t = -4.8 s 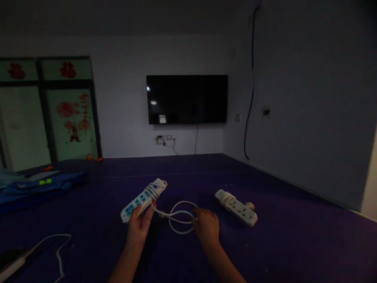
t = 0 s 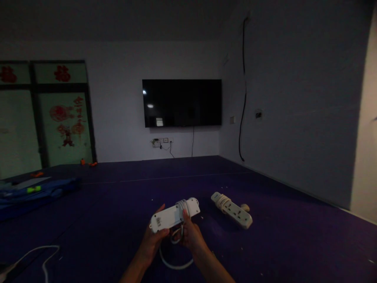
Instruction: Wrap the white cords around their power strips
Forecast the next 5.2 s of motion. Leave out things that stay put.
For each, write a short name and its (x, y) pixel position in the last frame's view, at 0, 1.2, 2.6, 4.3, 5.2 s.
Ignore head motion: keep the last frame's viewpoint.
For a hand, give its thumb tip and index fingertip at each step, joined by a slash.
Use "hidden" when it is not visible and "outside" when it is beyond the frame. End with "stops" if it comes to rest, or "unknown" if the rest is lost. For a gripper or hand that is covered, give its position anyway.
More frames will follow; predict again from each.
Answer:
left hand: (169, 229)/(164, 207) (158, 220)/(158, 217) (165, 220)/(158, 213) (180, 241)/(164, 212) (167, 223)/(161, 213)
right hand: (184, 209)/(175, 229) (179, 214)/(177, 228) (182, 211)/(179, 225) (193, 207)/(190, 225) (190, 207)/(178, 228)

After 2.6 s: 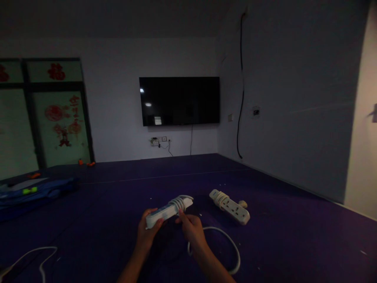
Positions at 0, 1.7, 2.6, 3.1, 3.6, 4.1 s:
white power strip with blue sockets and cord: (170, 211) (178, 213) (169, 208) (173, 212) (177, 214) (180, 215)
left hand: (163, 218)/(157, 211) (179, 239)/(162, 210) (166, 221)/(160, 212) (165, 228)/(165, 213) (162, 230)/(171, 216) (165, 233)/(176, 220)
right hand: (180, 209)/(177, 223) (191, 205)/(189, 223) (189, 205)/(177, 226) (188, 204)/(179, 225) (183, 206)/(181, 225) unknown

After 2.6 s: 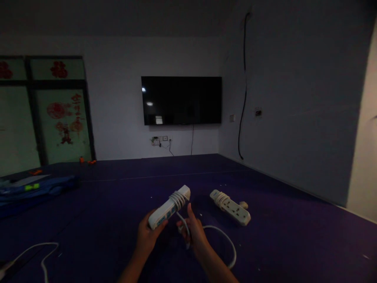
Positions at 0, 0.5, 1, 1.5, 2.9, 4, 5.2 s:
white power strip with blue sockets and cord: (170, 208) (173, 211) (178, 213) (181, 215) (169, 209) (179, 217) (176, 210)
left hand: (166, 221)/(161, 211) (166, 227)/(166, 212) (162, 229)/(171, 216) (165, 232)/(177, 220) (167, 220)/(163, 215) (167, 233)/(174, 220) (167, 221)/(165, 216)

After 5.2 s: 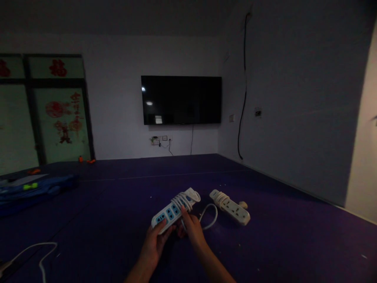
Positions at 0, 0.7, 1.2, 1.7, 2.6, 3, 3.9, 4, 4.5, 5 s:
left hand: (167, 221)/(164, 216) (167, 221)/(162, 212) (171, 227)/(169, 213) (173, 235)/(176, 217) (172, 222)/(172, 219) (171, 221)/(167, 215) (164, 227)/(166, 213) (163, 227)/(167, 213) (162, 229)/(167, 213) (165, 216)/(173, 219)
right hand: (182, 207)/(178, 226) (186, 207)/(185, 228) (188, 206)/(185, 224) (186, 207)/(186, 230) (186, 206)/(185, 222) (184, 209)/(181, 229) (186, 207)/(180, 225) (186, 207)/(181, 224) (186, 207)/(181, 221) unknown

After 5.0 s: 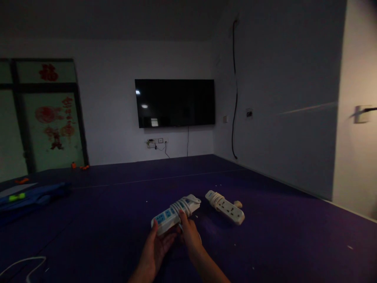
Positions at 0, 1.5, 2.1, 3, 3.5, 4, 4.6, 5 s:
left hand: (161, 220)/(169, 222) (167, 231)/(162, 211) (169, 232)/(164, 212) (164, 224)/(163, 218) (165, 226)/(162, 214) (169, 231)/(164, 212) (169, 233)/(158, 211) (169, 228)/(165, 220)

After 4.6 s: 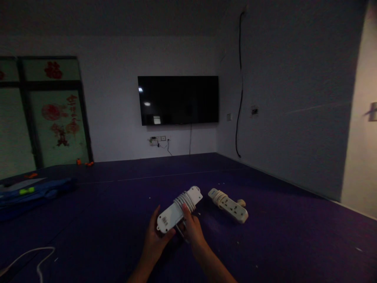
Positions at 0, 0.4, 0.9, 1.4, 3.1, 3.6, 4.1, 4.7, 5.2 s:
left hand: (173, 229)/(162, 208) (172, 224)/(168, 216) (170, 225)/(165, 215) (166, 228)/(166, 216) (167, 221)/(161, 212) (168, 223)/(159, 210) (169, 228)/(162, 212) (170, 238)/(171, 222) (169, 220)/(176, 225)
right hand: (183, 205)/(178, 217) (184, 205)/(179, 227) (187, 205)/(179, 224) unknown

